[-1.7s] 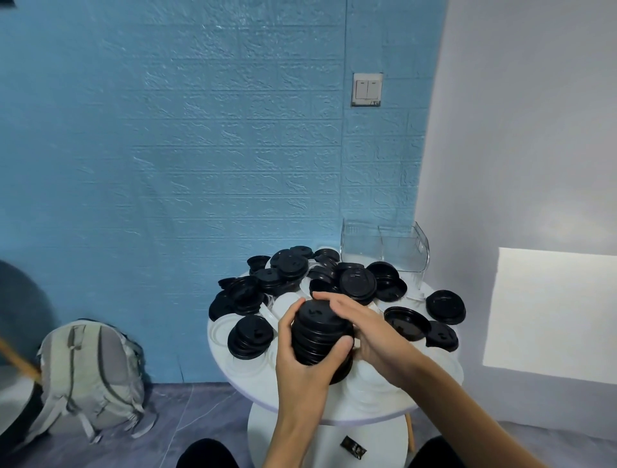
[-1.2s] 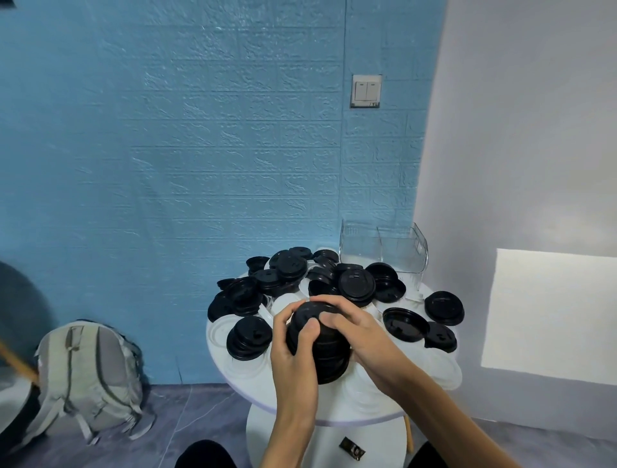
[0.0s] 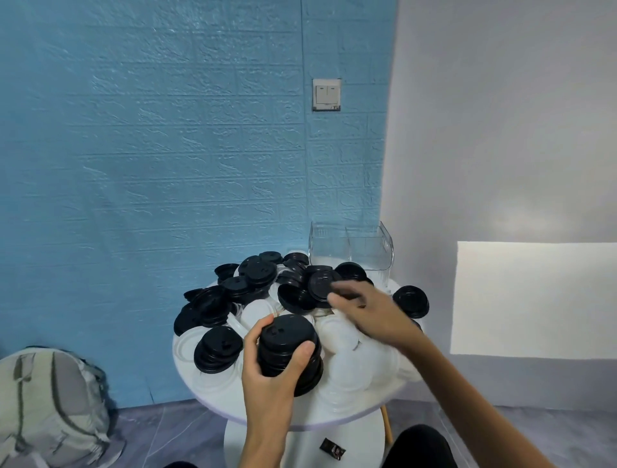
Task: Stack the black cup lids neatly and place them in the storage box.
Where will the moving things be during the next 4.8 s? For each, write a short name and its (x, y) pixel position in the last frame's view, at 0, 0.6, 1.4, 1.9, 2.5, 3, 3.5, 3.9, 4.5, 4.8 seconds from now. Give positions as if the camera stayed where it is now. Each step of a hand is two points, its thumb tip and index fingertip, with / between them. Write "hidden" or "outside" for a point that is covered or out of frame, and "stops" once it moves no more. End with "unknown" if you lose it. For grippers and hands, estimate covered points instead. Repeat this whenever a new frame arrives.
tall stack of black cup lids: (289, 352) (304, 354) (299, 348) (299, 353) (300, 360) (304, 366) (317, 360) (333, 360) (326, 363) (323, 362)
black cup lid: hidden (368, 319) (306, 296) (298, 314) (297, 330) (300, 340) hidden hidden hidden hidden
small black cup lid: (405, 333) (405, 333) (405, 333) (405, 333) (405, 333) (405, 333) (405, 333) (411, 329) (402, 323) (399, 321)
left hand: (321, 348)/(279, 317) (329, 354)/(296, 319) (314, 336)/(275, 294) (319, 348)/(273, 296) (313, 343)/(291, 312) (320, 357)/(298, 326) (331, 356)/(309, 323) (348, 361)/(325, 323) (348, 356)/(321, 329) (340, 358)/(316, 326)
right hand: (327, 296)/(327, 284) (351, 331)/(366, 295) (316, 308)/(312, 273) (311, 331)/(302, 295) (321, 353)/(295, 316) (319, 363)/(296, 320) (403, 307)/(407, 284) (402, 335)/(406, 314) (389, 334)/(395, 312) (385, 332)/(395, 309)

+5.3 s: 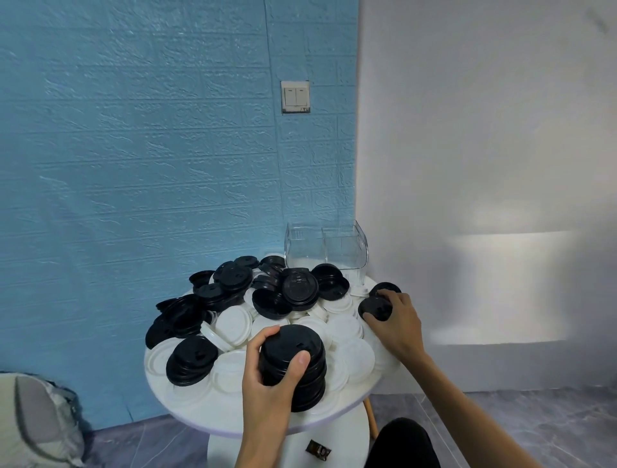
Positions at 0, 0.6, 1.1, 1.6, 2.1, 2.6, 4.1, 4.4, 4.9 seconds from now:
tall stack of black cup lids: (292, 367) (288, 366) (278, 369) (273, 371) (274, 367) (292, 358) (294, 361) (293, 361) (288, 362)
small black cup lid: (375, 308) (285, 322) (265, 338) (260, 343) (262, 340) hidden hidden hidden hidden
black cup lid: (386, 290) (386, 290) (386, 290) (386, 290) (386, 290) (386, 290) (375, 308) (370, 307) (372, 301)
left hand: (308, 365)/(285, 330) (305, 358)/(273, 317) (292, 356)/(264, 316) (284, 358)/(262, 320) (294, 364)/(261, 324) (311, 363)/(278, 318) (315, 366)/(286, 320) (314, 366)/(284, 324) (308, 369)/(279, 325)
right hand: (366, 316)/(379, 294) (297, 336)/(296, 317) (287, 350)/(281, 336) (282, 348)/(270, 337) (292, 334)/(271, 322) (377, 281)/(390, 250) (371, 326)/(378, 295) (365, 320)/(374, 298) (362, 320)/(375, 292)

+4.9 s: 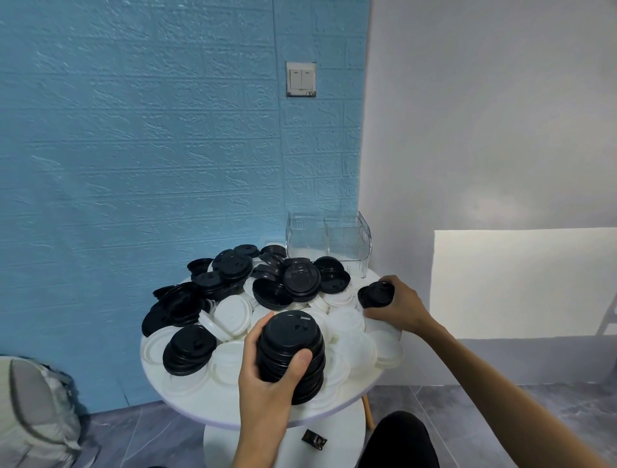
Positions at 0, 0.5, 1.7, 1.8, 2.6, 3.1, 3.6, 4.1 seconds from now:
tall stack of black cup lids: (291, 356) (274, 354) (268, 354) (268, 358) (271, 349) (272, 351) (265, 331) (259, 325)
black cup lid: (376, 294) (313, 284) (287, 303) (278, 319) (264, 323) (260, 328) (249, 303) hidden
left hand: (312, 364)/(282, 318) (297, 358)/(264, 314) (292, 350)/(254, 321) (296, 350)/(258, 320) (299, 356)/(255, 311) (308, 357)/(258, 313) (263, 311)/(250, 289) (248, 297)/(244, 290)
right hand: (364, 314)/(378, 285) (302, 319)/(312, 267) (287, 331)/(287, 282) (280, 345)/(274, 291) (274, 334)/(263, 300) (271, 331)/(254, 304) (268, 297)/(255, 287) (268, 294)/(256, 291)

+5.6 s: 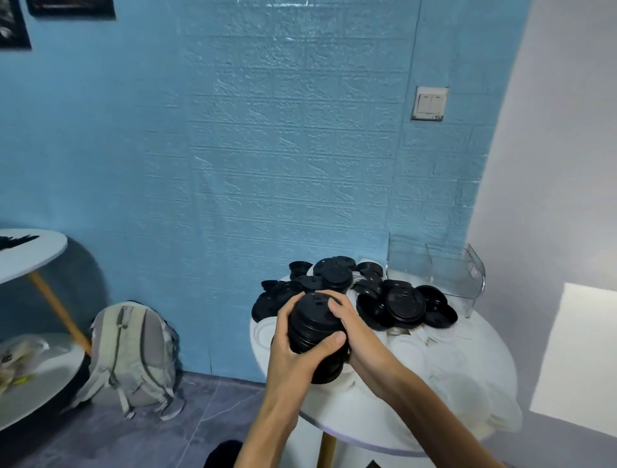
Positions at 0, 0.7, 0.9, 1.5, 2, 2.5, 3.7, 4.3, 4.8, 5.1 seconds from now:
tall stack of black cup lids: (317, 335) (418, 189) (420, 189) (410, 223) (406, 235) (408, 243) (407, 254) stops
left hand: (349, 342)/(313, 297) (435, 186)/(421, 166) (433, 179)/(428, 174) (411, 205)/(408, 209) (410, 218)/(405, 222) (413, 223)/(406, 232) (408, 237)/(404, 242) (398, 250)/(399, 243) (397, 247)/(401, 240) (394, 248)/(403, 245)
right hand: (327, 303)/(312, 295) (428, 163)/(423, 165) (431, 165)/(426, 169) (416, 203)/(414, 206) (414, 218)/(412, 221) (411, 227)/(408, 231) (412, 244)/(407, 244) (405, 245)/(414, 244) (403, 251)/(412, 249) (408, 248)/(407, 249)

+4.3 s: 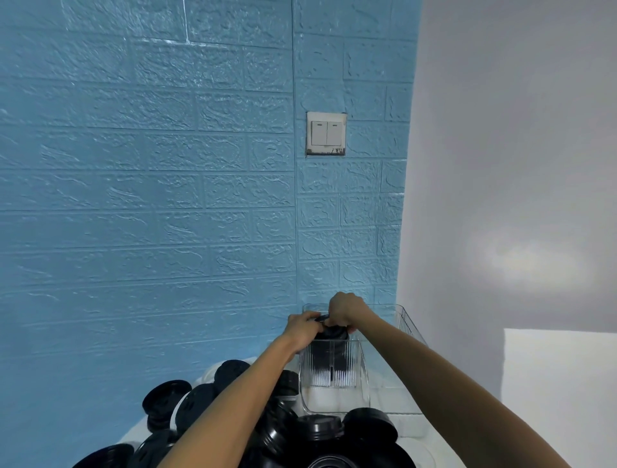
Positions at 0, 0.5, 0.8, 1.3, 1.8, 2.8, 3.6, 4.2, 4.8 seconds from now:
tall stack of black cup lids: (331, 342) (330, 342) (329, 343) (329, 342) (328, 339) (327, 324) (332, 309) (330, 312) (334, 298)
left hand: (317, 331)/(317, 316) (315, 327)/(319, 313) (311, 329)/(322, 322) (311, 329)/(323, 323) (308, 329)/(319, 315) (307, 311)/(313, 307) (306, 292)/(304, 305) (312, 288)/(314, 306) (326, 282)/(326, 281)
right hand: (324, 325)/(336, 321) (323, 337)/(334, 327) (328, 331)/(328, 327) (327, 327)/(323, 329) (315, 325)/(319, 329) (328, 318)/(331, 315) (329, 297)/(331, 302) (322, 293)/(320, 306) (329, 280)/(328, 285)

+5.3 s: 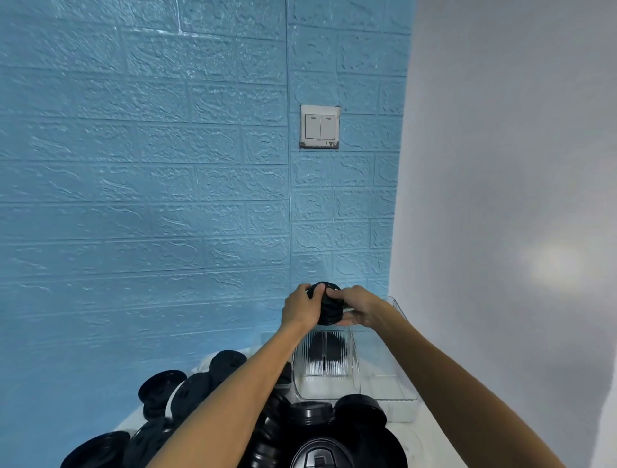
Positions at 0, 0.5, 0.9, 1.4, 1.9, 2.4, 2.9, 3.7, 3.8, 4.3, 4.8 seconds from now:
tall stack of black cup lids: (327, 304) (327, 309) (326, 318) (326, 340) stops
left hand: (321, 283)/(311, 285) (314, 293)/(313, 298) (312, 298)/(305, 304) (305, 324)/(308, 321) (307, 324)/(312, 323) (310, 321)/(320, 318) (307, 274)/(300, 262) outside outside outside outside
right hand: (327, 293)/(329, 300) (323, 296)/(331, 299) (323, 309)/(325, 311) (324, 322)/(321, 321) (320, 315)/(325, 307) (330, 319)/(341, 308) (316, 260)/(328, 255) outside outside outside outside

